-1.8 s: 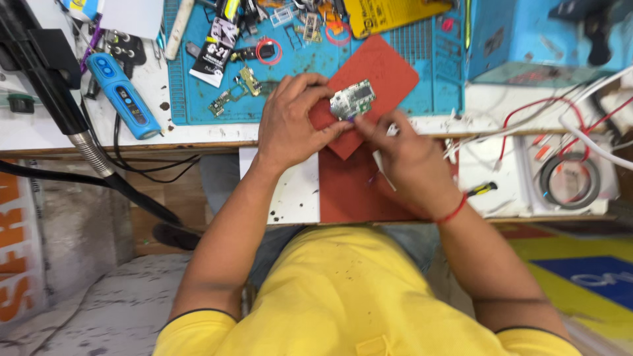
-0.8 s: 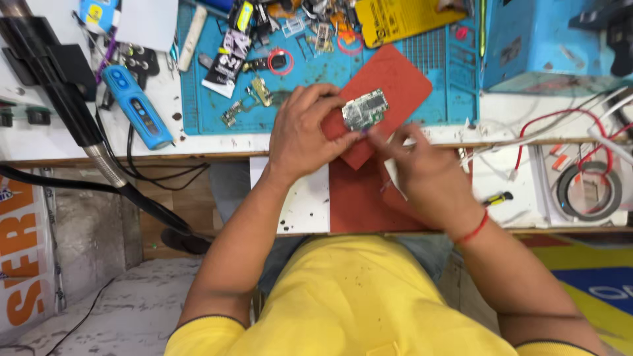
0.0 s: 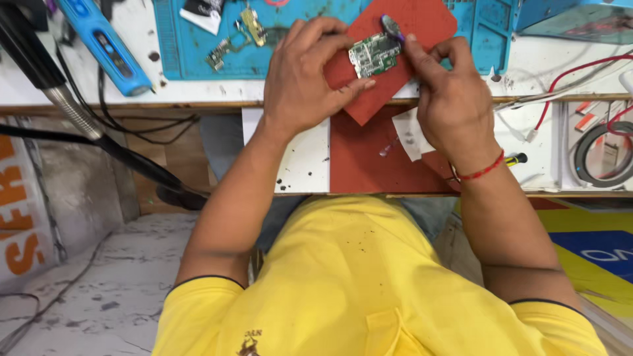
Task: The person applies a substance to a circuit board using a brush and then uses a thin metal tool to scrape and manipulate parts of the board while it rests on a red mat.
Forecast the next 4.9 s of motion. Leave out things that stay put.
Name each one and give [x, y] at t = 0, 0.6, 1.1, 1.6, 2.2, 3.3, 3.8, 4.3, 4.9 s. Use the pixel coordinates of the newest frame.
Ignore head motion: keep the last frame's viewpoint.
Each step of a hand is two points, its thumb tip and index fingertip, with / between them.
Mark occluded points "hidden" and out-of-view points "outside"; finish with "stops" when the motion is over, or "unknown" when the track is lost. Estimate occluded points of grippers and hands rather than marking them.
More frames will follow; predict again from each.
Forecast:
purple toothbrush: [397, 34] [376, 71] [374, 60] [385, 50] [355, 68] [362, 73] [357, 74] [367, 69] [395, 41]
left hand: [363, 86]/[344, 45] [363, 84]/[343, 43] [362, 83]/[343, 30] [361, 82]/[342, 47] [355, 80]/[344, 44] [359, 85]/[346, 45] [357, 82]/[346, 37] [361, 87]/[348, 49] [363, 83]/[351, 47]
right hand: [428, 73]/[409, 36] [415, 109]/[389, 77] [413, 96]/[386, 63] [415, 91]/[393, 56] [397, 109]/[368, 79] [401, 110]/[374, 80] [401, 111]/[371, 81] [405, 113]/[380, 80] [426, 80]/[404, 44]

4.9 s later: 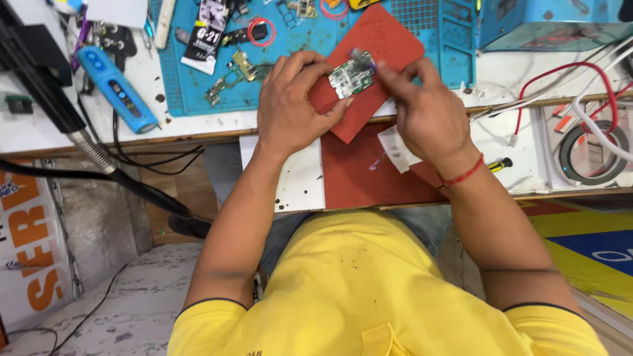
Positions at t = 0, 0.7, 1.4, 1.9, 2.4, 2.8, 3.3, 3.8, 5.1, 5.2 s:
purple toothbrush: [369, 64] [357, 87] [355, 92] [363, 68] [364, 64] [358, 72] [370, 66] [362, 69] [335, 100] [347, 71]
right hand: [402, 97]/[377, 66] [401, 120]/[368, 89] [397, 121]/[367, 99] [395, 98]/[368, 65] [384, 90]/[363, 54] [386, 98]/[359, 69] [406, 97]/[373, 58] [391, 98]/[363, 63] [379, 125]/[345, 102] [376, 97]/[346, 66]

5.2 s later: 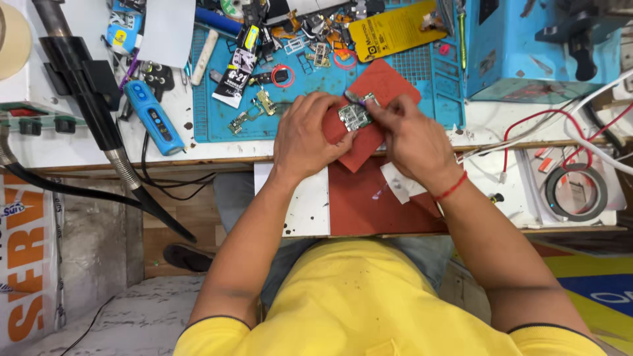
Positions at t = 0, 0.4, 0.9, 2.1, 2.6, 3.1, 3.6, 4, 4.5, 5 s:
purple toothbrush: [359, 101] [355, 118] [367, 105] [375, 107] [360, 122] [361, 108] [369, 103] [371, 99] [371, 98] [378, 103]
right hand: [384, 124]/[358, 96] [392, 143]/[365, 122] [396, 128]/[368, 100] [401, 140]/[383, 109] [396, 152]/[367, 124] [389, 143]/[367, 113] [400, 136]/[376, 107] [401, 128]/[380, 99] stops

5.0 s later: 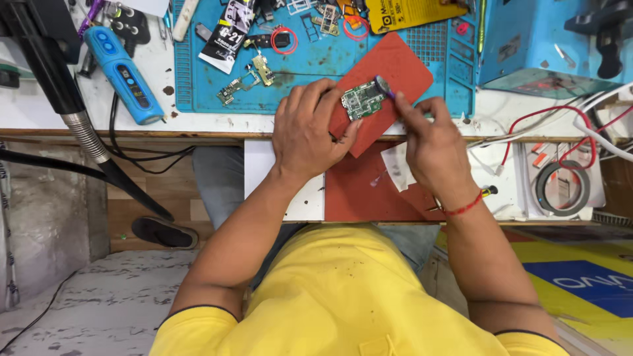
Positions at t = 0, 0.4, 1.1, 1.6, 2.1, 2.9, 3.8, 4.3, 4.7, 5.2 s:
purple toothbrush: [388, 91] [368, 106] [359, 112] [351, 113] [372, 102] [376, 90] [381, 88] [383, 85] [363, 112] [352, 100]
right hand: [407, 120]/[390, 86] [398, 139]/[375, 105] [398, 149]/[371, 119] [388, 145]/[363, 118] [398, 129]/[377, 96] [395, 119]/[376, 81] [407, 120]/[387, 83] [404, 109]/[385, 77] [388, 153]/[374, 119] [391, 137]/[365, 104]

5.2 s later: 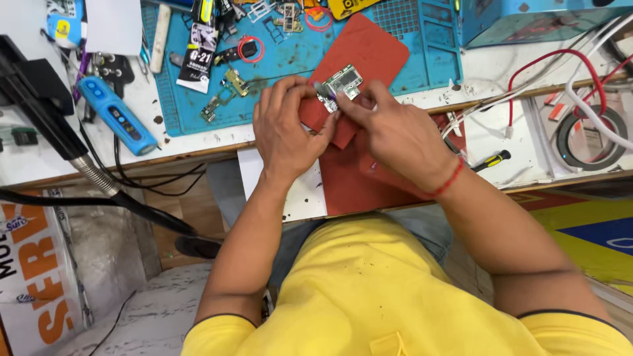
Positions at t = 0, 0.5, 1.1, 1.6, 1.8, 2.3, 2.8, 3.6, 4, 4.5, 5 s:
purple toothbrush: [329, 95] [333, 101] [344, 90] [342, 93] [347, 139] [354, 51] [339, 103] [357, 64] [345, 96] [360, 83] [351, 69]
left hand: [334, 115]/[314, 91] [331, 117]/[311, 86] [330, 117]/[308, 88] [446, 301]/[423, 258] [403, 267]/[379, 224] [407, 227]/[375, 173] [338, 114]/[318, 76] [339, 114]/[316, 82] [338, 114]/[315, 82] [339, 116]/[313, 86] [328, 113]/[303, 84]
right hand: [375, 125]/[343, 97] [365, 135]/[342, 107] [382, 118]/[352, 93] [376, 121]/[350, 95] [379, 161]/[352, 139] [388, 96]/[361, 66] [385, 136]/[357, 96] [385, 106]/[348, 71] [384, 99]/[348, 69] [387, 106]/[360, 71] [381, 108]/[345, 79]

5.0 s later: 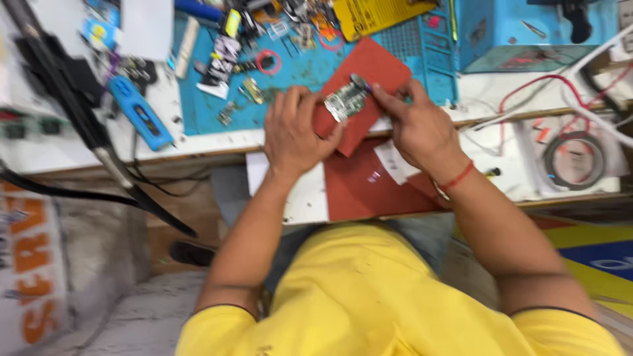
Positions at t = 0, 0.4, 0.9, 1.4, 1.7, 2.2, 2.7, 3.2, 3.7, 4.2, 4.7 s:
purple toothbrush: [364, 86] [341, 118] [348, 114] [350, 111] [367, 86] [367, 83] [363, 84] [370, 88] [361, 99] [354, 107] [357, 108]
right hand: [390, 121]/[358, 95] [383, 134]/[354, 110] [387, 124]/[357, 100] [387, 127]/[360, 99] [389, 120]/[364, 91] [392, 121]/[366, 94] [382, 122]/[357, 95] [396, 127]/[360, 101] [388, 132]/[362, 110] [386, 133]/[361, 110] [384, 129]/[357, 104]

